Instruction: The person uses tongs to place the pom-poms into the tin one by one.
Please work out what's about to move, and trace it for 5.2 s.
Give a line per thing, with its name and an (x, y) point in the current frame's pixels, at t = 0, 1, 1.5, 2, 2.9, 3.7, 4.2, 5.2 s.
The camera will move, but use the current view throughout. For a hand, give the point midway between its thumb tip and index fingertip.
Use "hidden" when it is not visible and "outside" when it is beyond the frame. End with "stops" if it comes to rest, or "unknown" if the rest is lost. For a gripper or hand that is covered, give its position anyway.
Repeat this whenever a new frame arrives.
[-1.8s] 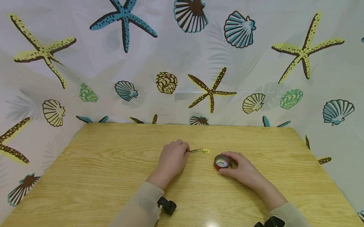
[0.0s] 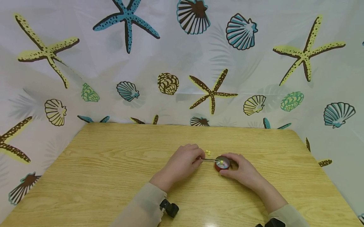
metal tweezers: (209, 160) (200, 151) (198, 151) (197, 150) (196, 149) (203, 151) (210, 158) (208, 160)
yellow pom-pom: (207, 151) (207, 151) (207, 151) (207, 151) (206, 147) (214, 150) (222, 158) hidden
left hand: (192, 155) (184, 148) (181, 149) (181, 149) (180, 147) (185, 149) (192, 154) (190, 156)

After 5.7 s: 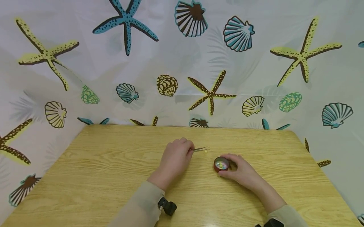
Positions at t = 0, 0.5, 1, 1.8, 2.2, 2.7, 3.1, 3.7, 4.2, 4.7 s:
metal tweezers: (198, 149) (196, 149) (196, 150) (194, 148) (196, 148) (204, 151) (210, 158) (210, 162) (209, 160) (198, 151)
yellow pom-pom: (205, 150) (205, 150) (205, 150) (203, 147) (205, 145) (214, 149) (220, 156) (221, 162) hidden hidden
left hand: (183, 147) (181, 147) (180, 148) (179, 147) (181, 146) (188, 149) (192, 155) (193, 158) (192, 156) (183, 150)

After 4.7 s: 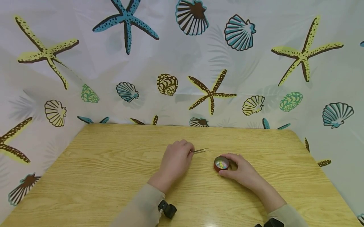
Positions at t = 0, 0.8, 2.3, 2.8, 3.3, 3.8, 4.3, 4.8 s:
metal tweezers: (198, 151) (195, 150) (201, 150) (206, 155) (209, 161) (208, 162) (204, 156) (199, 153)
yellow pom-pom: (204, 150) (204, 150) (210, 148) (216, 154) (219, 161) hidden hidden hidden
left hand: (183, 149) (180, 148) (184, 147) (188, 153) (191, 157) (191, 158) (187, 154) (182, 151)

